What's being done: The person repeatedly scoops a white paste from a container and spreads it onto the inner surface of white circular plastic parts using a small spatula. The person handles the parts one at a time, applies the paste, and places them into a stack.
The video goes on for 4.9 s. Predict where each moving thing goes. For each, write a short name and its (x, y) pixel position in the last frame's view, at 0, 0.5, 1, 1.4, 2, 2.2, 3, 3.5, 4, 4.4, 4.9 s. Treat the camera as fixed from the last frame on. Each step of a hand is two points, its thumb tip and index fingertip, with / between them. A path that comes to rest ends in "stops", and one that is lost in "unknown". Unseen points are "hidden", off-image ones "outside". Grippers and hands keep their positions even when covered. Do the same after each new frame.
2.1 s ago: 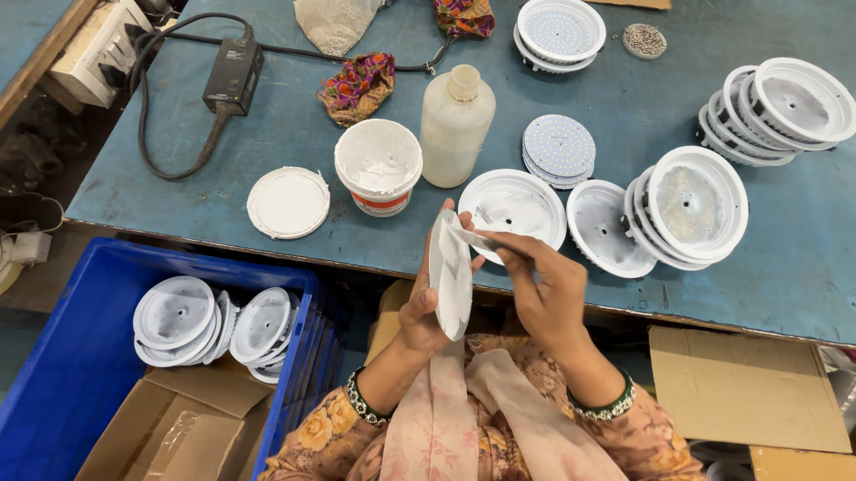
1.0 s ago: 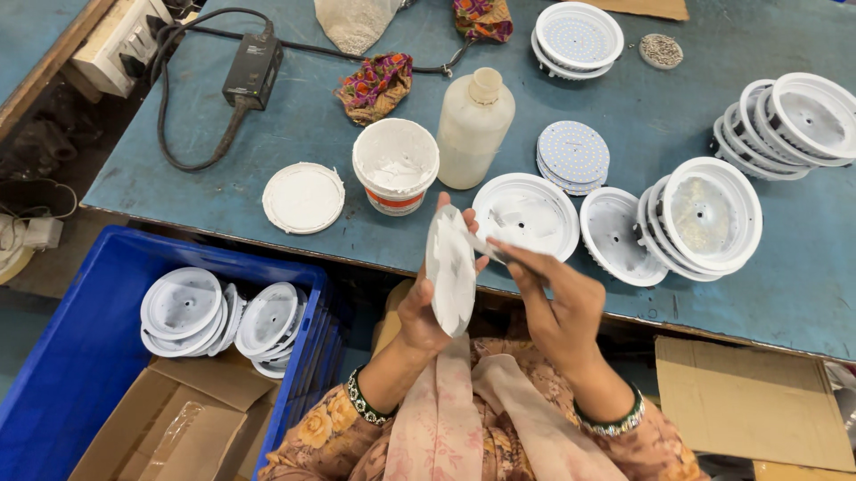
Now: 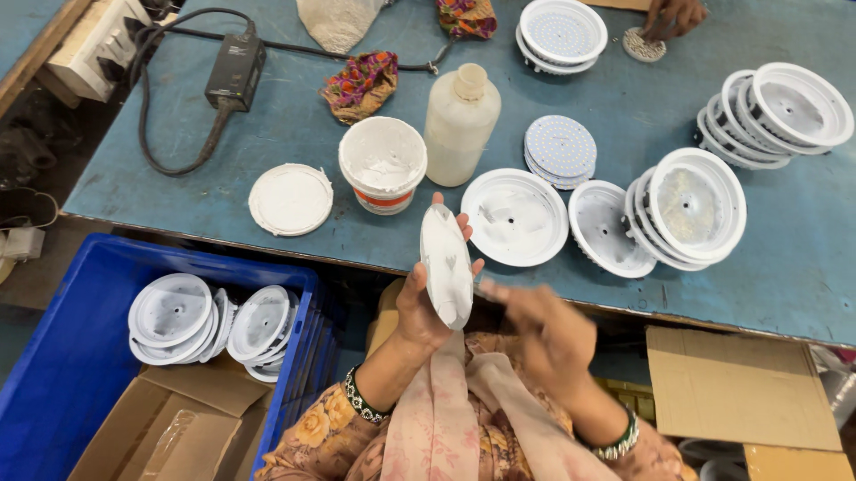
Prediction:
small metal spatula: (487, 289) (489, 296) (501, 309) (622, 311) (670, 312) (705, 328) (691, 363) (697, 327) (684, 336) (557, 234) (375, 150)
round LED plate: (447, 266) (449, 269) (457, 265) (534, 212) (504, 223) (501, 210) (561, 44) (559, 18) stops
white circular plastic housing: (512, 216) (512, 216) (512, 216) (512, 216) (517, 222) (514, 209) (565, 44) (559, 20) stops
white circular plastic housing: (695, 203) (695, 203) (695, 203) (695, 203) (695, 203) (695, 203) (695, 203) (717, 200) (549, 227) (478, 240) (473, 233)
left hand: (416, 272)/(434, 204) (413, 267)/(447, 204) (429, 262)/(455, 202) (553, 254)/(549, 175) (491, 269)/(510, 254) (499, 257)/(509, 245) (582, 74)/(583, 65) (668, 173)/(647, 162) (495, 230)/(499, 228) (426, 244)/(418, 238) (407, 199)/(336, 154)
right hand: (511, 301)/(497, 283) (497, 321)/(494, 290) (543, 328)/(530, 307) (641, 323)/(640, 309) (700, 328)/(697, 312) (734, 338)/(729, 321) (714, 348)/(706, 336) (721, 337)/(717, 326) (706, 346)/(701, 333) (585, 235)/(579, 222) (383, 152)/(374, 149)

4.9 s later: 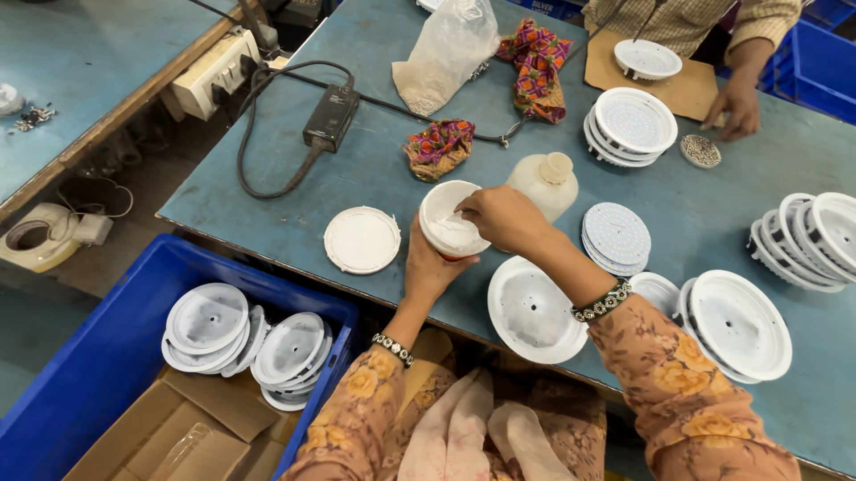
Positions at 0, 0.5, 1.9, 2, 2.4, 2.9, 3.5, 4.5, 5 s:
small metal spatula: (461, 214) hidden (517, 231) (526, 232) (560, 277) (520, 278) (516, 274) (522, 287) (541, 283)
white paste tub with orange label: (453, 220) (474, 239) (477, 237) (475, 233) (460, 217) stops
left hand: (478, 261)/(421, 209) (485, 267)/(447, 211) (485, 268)/(444, 212) (483, 266)/(438, 208) (471, 295)/(434, 259) (501, 271)/(498, 265) stops
right hand: (470, 217)/(460, 212) (479, 247)/(462, 241) (539, 233)/(531, 229) (548, 233)/(540, 229) (568, 280)/(560, 269) (545, 283)/(527, 276) (546, 279)/(523, 271) (551, 297)/(529, 288) (569, 300)/(547, 286)

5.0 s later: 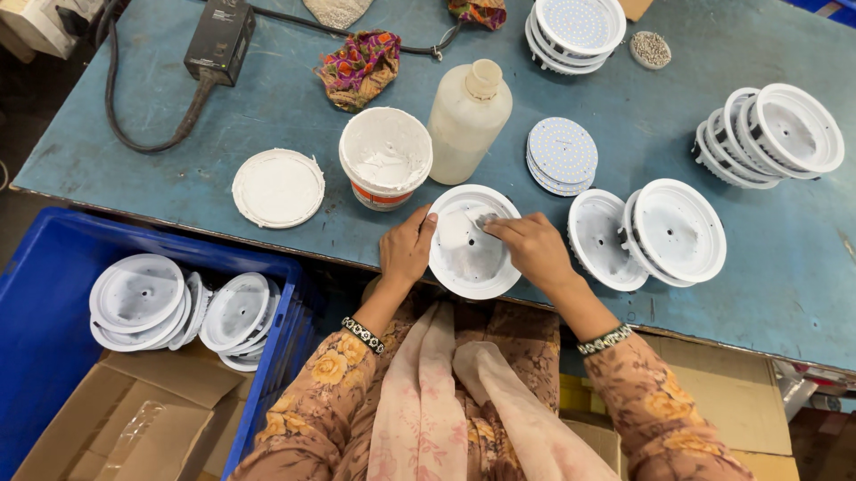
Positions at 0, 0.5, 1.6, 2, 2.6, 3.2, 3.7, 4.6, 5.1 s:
small metal spatula: (481, 223) (487, 236) (491, 245) (483, 247) (468, 254) (489, 271) (481, 273) (515, 265) (515, 251)
white circular plastic housing: (473, 242) (474, 242) (476, 242) (478, 240) (478, 239) (478, 240) (478, 243) (494, 248) (495, 246)
left hand: (432, 215)/(431, 206) (433, 216)/(432, 207) (430, 219)/(431, 208) (431, 221)/(432, 210) (432, 219)/(433, 210) (431, 218)/(432, 208) (432, 223)/(434, 214) (472, 268)/(455, 266) (474, 272)/(458, 267)
right hand: (511, 238)/(488, 226) (515, 248)/(494, 237) (513, 261)/(500, 251) (497, 254)/(487, 246) (491, 265)/(468, 252) (523, 279)/(494, 275) (511, 286)/(484, 281) (534, 282)/(512, 269) (532, 263)/(515, 249)

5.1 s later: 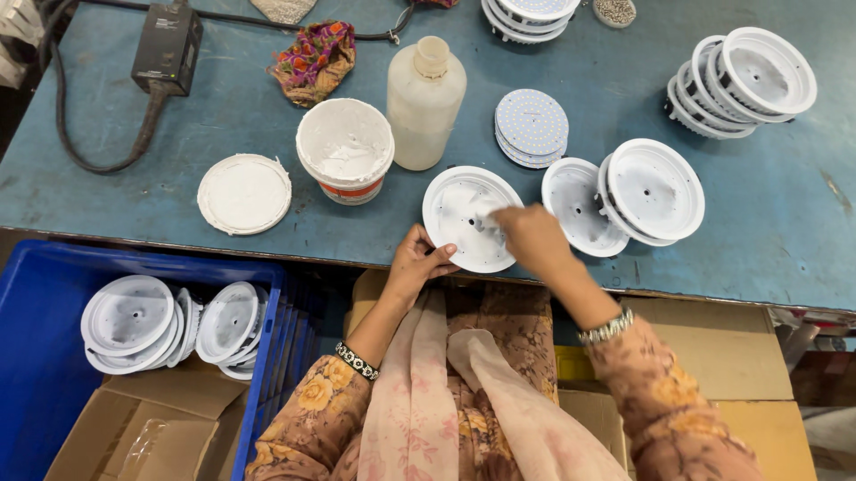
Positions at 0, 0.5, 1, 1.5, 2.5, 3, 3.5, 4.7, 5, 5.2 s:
small metal spatula: (490, 220) (497, 203) (548, 209) (618, 251) (613, 227) (346, 116) (338, 143) (347, 107) (361, 107) (352, 103)
round LED plate: (531, 122) (531, 122) (531, 122) (532, 124) (478, 257) (349, 241) (348, 202) (335, 216) (319, 220) (319, 217)
left hand: (451, 246)/(435, 244) (452, 244)/(436, 242) (446, 242)/(434, 246) (541, 169)/(542, 99) (451, 258)/(484, 198) (294, 237)/(347, 221) (293, 201)/(342, 182) (278, 215)/(330, 193) (254, 222)/(317, 187) (253, 221)/(317, 181)
right hand: (508, 231)/(489, 219) (513, 210)/(500, 204) (559, 221)/(555, 208) (639, 263)/(637, 250) (643, 237)/(640, 222) (358, 119)/(344, 116) (350, 145)/(345, 142) (354, 107)/(341, 102) (373, 110)/(355, 102) (376, 102)/(355, 93)

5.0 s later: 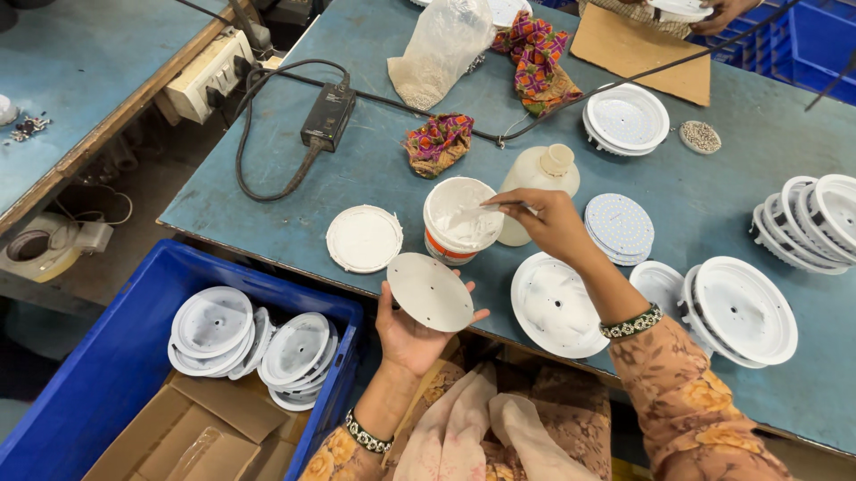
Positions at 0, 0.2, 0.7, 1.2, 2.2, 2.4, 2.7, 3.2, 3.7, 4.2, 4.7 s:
small metal spatula: (492, 206) (487, 203) (490, 197) (490, 182) (442, 274) (449, 278) (454, 307) (469, 286) (462, 307) (452, 319) (487, 317)
round LED plate: (429, 291) (430, 289) (432, 291) (432, 294) (419, 315) (427, 320) (431, 320) (446, 325) (441, 317) (433, 301) (437, 308)
left hand: (380, 284)/(433, 261) (381, 283)/(434, 256) (377, 274)/(438, 252) (380, 277)/(440, 255) (395, 330)/(410, 259) (413, 343)/(413, 259) (430, 343)/(416, 259) (444, 353)/(432, 262) (422, 324)/(433, 260) (400, 296)/(421, 263) (389, 289)/(442, 264)
right hand: (502, 210)/(488, 201) (508, 205)/(492, 195) (518, 200)/(498, 187) (517, 186)/(502, 173) (462, 277)/(454, 262) (465, 285)/(460, 267) (466, 309)/(462, 290) (483, 287)/(478, 272) (467, 310)/(461, 293) (459, 330)/(452, 313) (510, 330)/(501, 314)

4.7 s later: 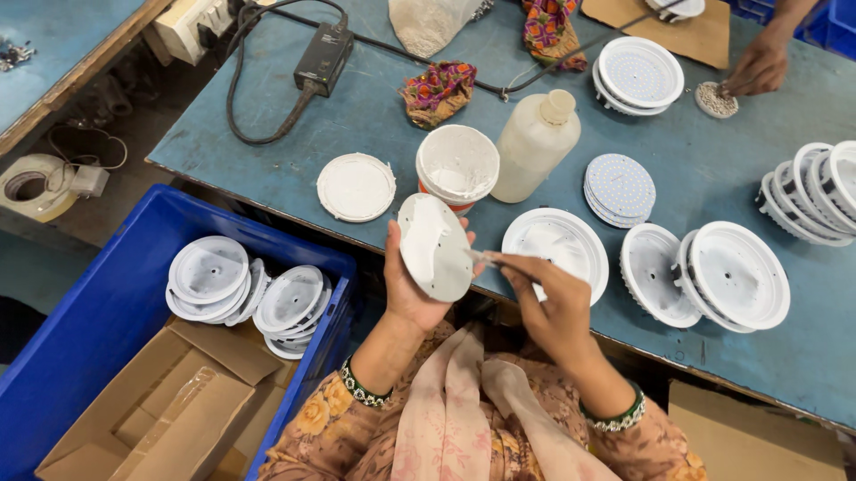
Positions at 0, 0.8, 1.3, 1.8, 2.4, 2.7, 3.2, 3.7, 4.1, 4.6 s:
small metal spatula: (484, 257) (499, 236) (503, 271) (493, 258) (509, 287) (500, 273) (516, 269) (518, 274) (513, 316) (527, 321)
round LED plate: (435, 247) (462, 260) (462, 254) (466, 251) (460, 244) (480, 257) (491, 260) (491, 262) (477, 258) (501, 263)
left hand: (388, 226)/(443, 209) (426, 242)/(468, 210) (435, 240)/(469, 201) (443, 224)/(473, 197) (434, 220)/(455, 193) (453, 235)/(476, 200) (460, 232)/(492, 203) (465, 239)/(490, 205) (448, 230)/(471, 206) (467, 238)/(505, 208)
right hand: (506, 271)/(498, 254) (514, 252)/(514, 235) (514, 279)/(510, 261) (517, 272)/(505, 256) (529, 299)/(522, 282) (522, 290)/(515, 275) (550, 287)/(537, 267) (545, 292)/(537, 275) (541, 332)/(534, 318) (559, 344)/(549, 325)

